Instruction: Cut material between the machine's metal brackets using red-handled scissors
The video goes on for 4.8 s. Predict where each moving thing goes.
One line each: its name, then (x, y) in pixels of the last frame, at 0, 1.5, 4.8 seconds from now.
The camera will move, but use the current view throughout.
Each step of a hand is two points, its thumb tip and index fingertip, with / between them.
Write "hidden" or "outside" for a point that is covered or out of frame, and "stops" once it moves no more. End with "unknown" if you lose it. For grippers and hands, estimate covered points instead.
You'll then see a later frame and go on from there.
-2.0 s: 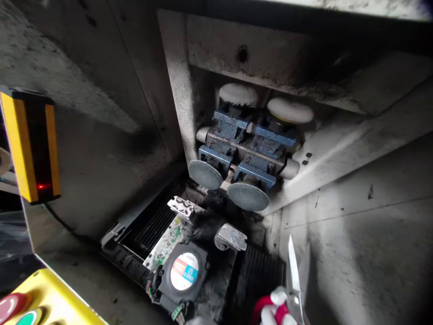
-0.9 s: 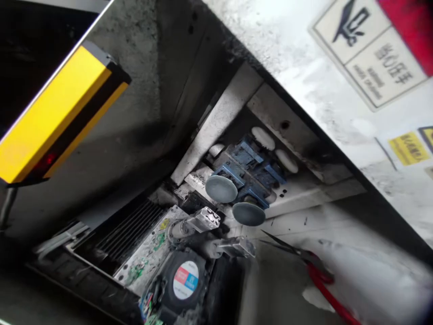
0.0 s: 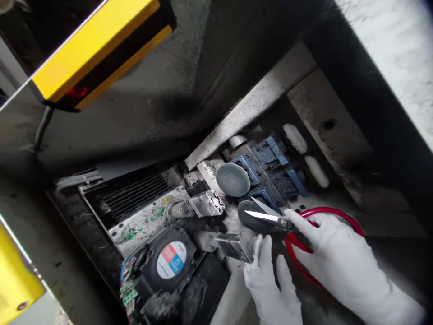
red-handled scissors: (287, 225) (293, 221) (288, 210)
left hand: (272, 261)/(268, 239) (275, 255)/(263, 226) unknown
right hand: (302, 239)/(288, 213) (307, 233)/(294, 210) (302, 219)/(287, 197)

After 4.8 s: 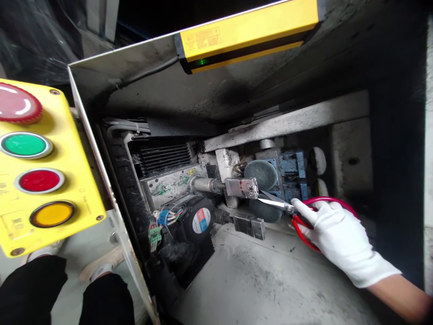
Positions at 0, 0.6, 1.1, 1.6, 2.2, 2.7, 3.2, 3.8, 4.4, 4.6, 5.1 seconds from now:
red-handled scissors: (292, 209) (294, 209) (290, 205) (298, 207) (293, 205) (288, 202) (289, 201) (287, 201) (299, 207) (295, 205) (293, 201)
right hand: (302, 219)/(295, 200) (311, 218)/(300, 201) (302, 213)/(295, 197) (309, 216)/(302, 199) (303, 213)/(297, 197) (305, 202)/(294, 193) (300, 212)/(294, 193) (303, 203)/(292, 192) (303, 218)/(306, 199) (306, 212)/(300, 194) (310, 205)/(302, 195)

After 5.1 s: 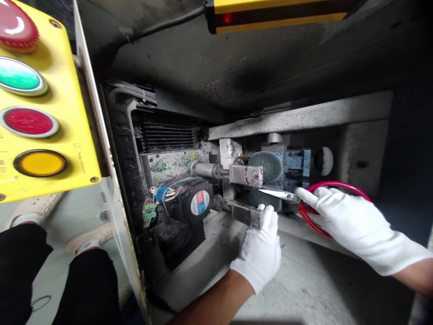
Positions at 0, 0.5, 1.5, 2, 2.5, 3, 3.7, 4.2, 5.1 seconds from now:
left hand: (274, 239)/(275, 213) (275, 235)/(274, 208) (273, 235)/(274, 210) (273, 233)/(274, 211) stops
right hand: (310, 202)/(303, 192) (304, 198)/(297, 186) (301, 205)/(298, 187) (305, 201)/(304, 191) (300, 210)/(303, 190) (307, 208)/(301, 189) (304, 208)/(302, 188) (307, 202)/(303, 189) (305, 198)/(304, 189)

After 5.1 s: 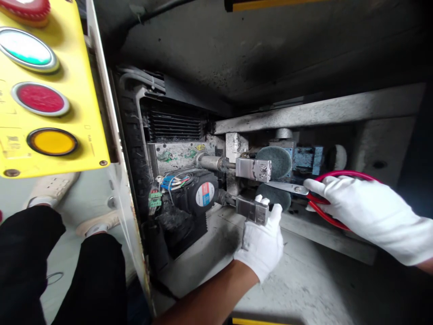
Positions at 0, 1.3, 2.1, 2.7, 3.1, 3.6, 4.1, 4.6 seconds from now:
right hand: (312, 196)/(312, 186) (310, 197)/(302, 181) (308, 198)/(303, 182) (307, 195)/(308, 190) (308, 197)/(312, 188) (309, 194)/(314, 193) (307, 202)/(307, 186) (311, 200)/(315, 190)

